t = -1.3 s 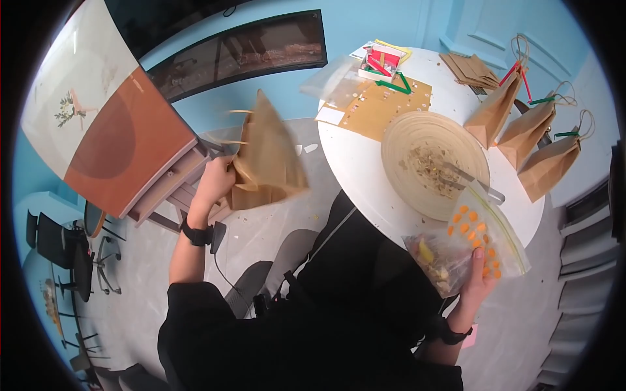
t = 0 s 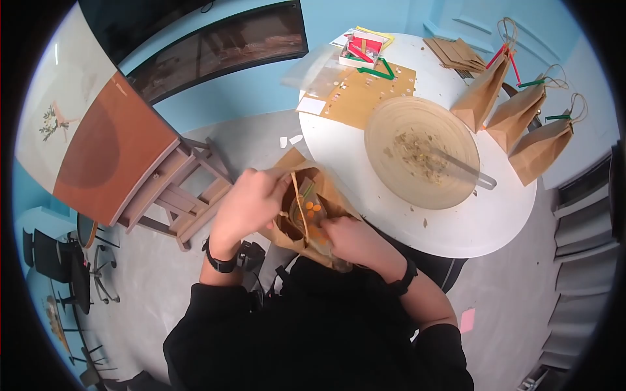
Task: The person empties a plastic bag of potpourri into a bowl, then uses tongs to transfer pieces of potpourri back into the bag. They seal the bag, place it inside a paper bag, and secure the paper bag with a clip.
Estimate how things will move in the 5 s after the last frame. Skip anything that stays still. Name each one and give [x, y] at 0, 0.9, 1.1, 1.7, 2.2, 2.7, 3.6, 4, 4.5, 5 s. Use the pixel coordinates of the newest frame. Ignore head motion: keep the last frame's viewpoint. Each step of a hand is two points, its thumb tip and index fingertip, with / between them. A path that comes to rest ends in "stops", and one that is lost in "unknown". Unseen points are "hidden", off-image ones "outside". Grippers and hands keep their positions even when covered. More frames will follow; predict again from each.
brown paper bag with handles: [305, 210] [289, 161] [291, 198] [296, 137] [241, 137] [242, 139] [252, 153] [281, 187] [330, 199] [376, 206]
clear zip bag of potpourri with orange print: [313, 217] [282, 184] hidden hidden hidden hidden hidden hidden hidden hidden
green sealing clip: [379, 71] [379, 71] [379, 71] [374, 71] [373, 71] [378, 72] [389, 39] [366, 167] [401, 208] [425, 195]
left hand: [291, 181]/[289, 192] [228, 143]/[226, 164] [271, 184]/[271, 186] [254, 155]/[245, 130] [192, 142]/[189, 129] [197, 137]/[200, 128] [201, 147]/[193, 131] [229, 179]/[221, 158] [277, 188]/[271, 160] [327, 174]/[326, 152]
right hand: [333, 238]/[326, 226] [371, 210]/[385, 156] [322, 180]/[350, 83] [367, 95]/[358, 97] [383, 69]/[388, 66] [387, 79]/[393, 73] [407, 54]/[412, 55] [386, 225]/[390, 193] [407, 177]/[413, 138] [417, 206]/[427, 156]

